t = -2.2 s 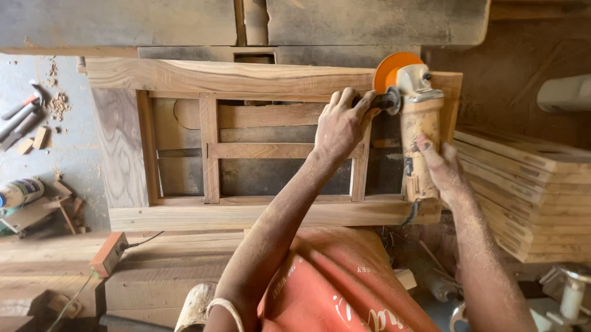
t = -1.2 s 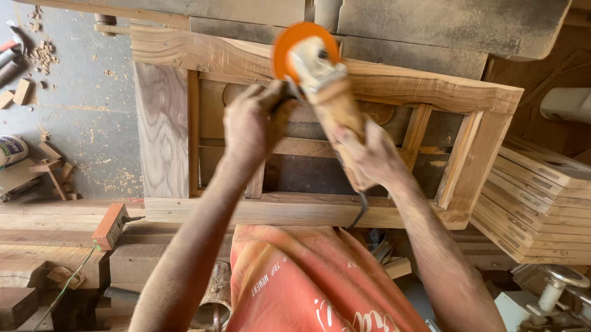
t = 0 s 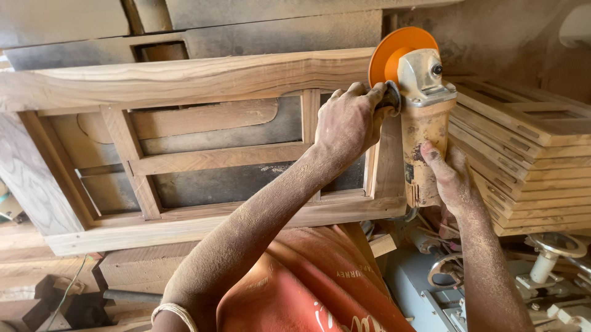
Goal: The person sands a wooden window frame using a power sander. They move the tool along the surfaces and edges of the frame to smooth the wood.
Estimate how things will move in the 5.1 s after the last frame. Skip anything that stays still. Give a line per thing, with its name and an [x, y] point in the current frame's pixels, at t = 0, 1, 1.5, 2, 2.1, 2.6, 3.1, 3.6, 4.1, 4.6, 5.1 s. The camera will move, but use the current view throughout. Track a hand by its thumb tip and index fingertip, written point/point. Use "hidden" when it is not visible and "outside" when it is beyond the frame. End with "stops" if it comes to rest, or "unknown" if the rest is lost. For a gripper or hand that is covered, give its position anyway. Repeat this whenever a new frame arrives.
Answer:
power sander with orange disc: [424, 113] [407, 115] [237, 99] [416, 106] [412, 115] [415, 158] [401, 215] [421, 108] [416, 201] [382, 243] [308, 246]
left hand: [388, 110]/[378, 93] [372, 106]/[367, 82] [197, 110]/[182, 88] [378, 92]/[376, 72] [381, 103]/[380, 81] [388, 145]/[385, 124] [380, 204]/[378, 188] [386, 93]/[381, 78] [390, 196]/[386, 178] [354, 243]/[354, 220] [276, 260]/[274, 239]
right hand: [426, 145]/[421, 134] [415, 139]/[402, 131] [254, 135]/[262, 144] [424, 134]/[399, 133] [426, 142]/[405, 135] [419, 181]/[400, 174] [404, 235]/[385, 229] [435, 123]/[414, 129] [425, 222]/[401, 222] [387, 260]/[371, 255] [317, 276]/[315, 257]

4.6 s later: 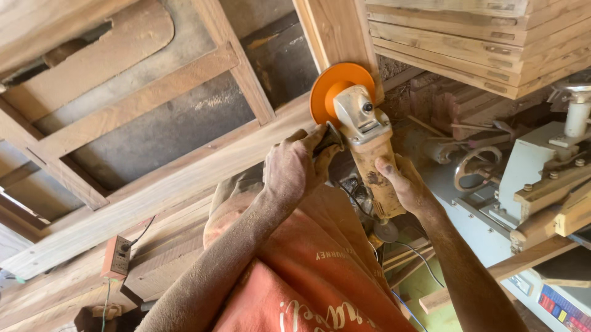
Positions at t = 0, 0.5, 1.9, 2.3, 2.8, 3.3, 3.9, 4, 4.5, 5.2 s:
power sander with orange disc: [369, 143] [283, 176] outside [46, 34] [123, 11] outside outside outside [374, 20] outside
left hand: [332, 151]/[324, 126] [250, 202]/[240, 181] outside [5, 67]/outside [79, 41]/[59, 25] outside outside outside [330, 26]/[317, 15] outside
right hand: [383, 161]/[368, 168] [303, 204]/[303, 190] outside [60, 58]/[116, 77] [147, 26]/[199, 55] outside outside outside [396, 39]/[374, 47] outside/[249, 7]

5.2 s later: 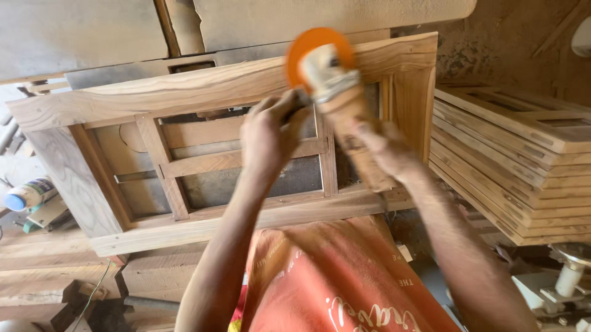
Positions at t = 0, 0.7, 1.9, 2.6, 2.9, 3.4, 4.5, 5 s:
power sander with orange disc: [342, 103] [423, 93] [404, 90] [184, 121] [98, 137] [103, 210] [366, 234] [440, 228]
left hand: [303, 112]/[296, 93] [387, 89]/[379, 69] [368, 78]/[361, 62] [149, 137]/[132, 120] [63, 156]/[44, 141] [92, 239]/[93, 231] [339, 249]/[327, 234] [413, 237]/[406, 217]
right hand: [354, 125]/[349, 139] [440, 111]/[416, 112] [416, 102]/[399, 108] [196, 131]/[227, 145] [95, 141]/[151, 151] [117, 222]/[148, 210] [380, 247]/[373, 237] [453, 242]/[437, 237]

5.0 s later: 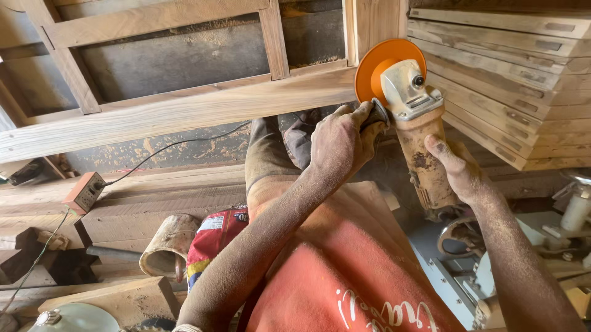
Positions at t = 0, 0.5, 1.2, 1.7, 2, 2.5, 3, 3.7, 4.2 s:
power sander with orange disc: [417, 122] [324, 131] [467, 147] [485, 178] [469, 160] [241, 119] [241, 126] [392, 117] [454, 123]
left hand: [380, 127]/[372, 103] [293, 139]/[281, 116] [427, 132]/[429, 100] [387, 87]/[406, 50] [364, 147]/[370, 119] [210, 167]/[188, 145] [216, 153]/[198, 139] [353, 127]/[340, 102] [415, 119]/[411, 95]
right hand: [434, 141]/[417, 149] [348, 154]/[347, 160] [453, 173]/[447, 181] [455, 200]/[447, 196] [435, 193]/[435, 182] [272, 156]/[279, 137] [264, 149]/[272, 123] [412, 142]/[412, 130] [465, 151]/[456, 146]

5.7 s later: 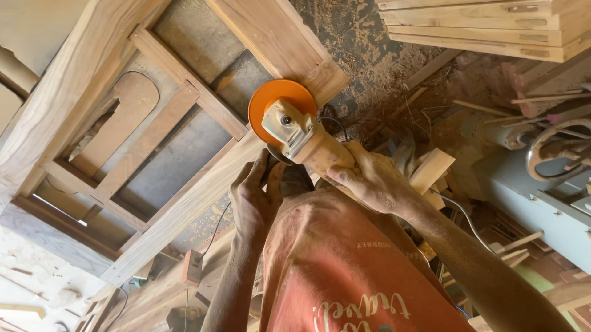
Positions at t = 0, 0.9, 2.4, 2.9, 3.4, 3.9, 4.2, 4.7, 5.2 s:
power sander with orange disc: [308, 144] [337, 142] [242, 197] [127, 270] [171, 250] [274, 188] [339, 147] [387, 97] [331, 34]
left hand: [283, 159]/[270, 142] [301, 160]/[289, 139] [223, 226]/[211, 213] [134, 289]/[131, 282] [162, 275]/[153, 267] [245, 214]/[233, 198] [306, 171]/[291, 153] [348, 123]/[333, 106] [282, 68]/[274, 51]
right hand: [339, 174]/[343, 163] [366, 172]/[364, 158] [265, 205]/[277, 184] [130, 280]/[153, 256] [183, 257]/[202, 224] [295, 198]/[308, 172] [361, 160]/[367, 140] [412, 113]/[411, 99] [341, 50]/[351, 46]

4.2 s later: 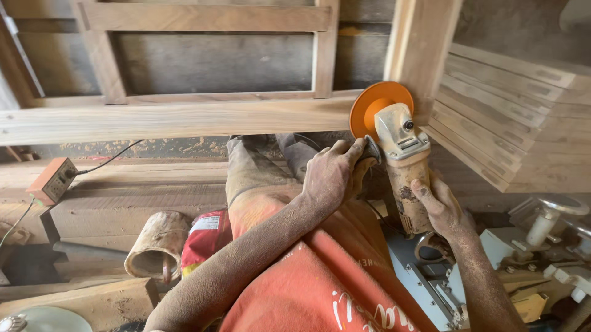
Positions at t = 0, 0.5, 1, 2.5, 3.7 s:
power sander with orange disc: [405, 159] [460, 145] [465, 72] [461, 67] [442, 153]
left hand: [373, 161]/[364, 138] [428, 145]/[420, 124] [403, 63]/[402, 44] [431, 22]/[422, 19] [412, 137]/[409, 104]
right hand: [417, 179]/[407, 166] [470, 167]/[453, 156] [491, 92]/[455, 89] [473, 81]/[438, 93] [450, 177]/[430, 181]

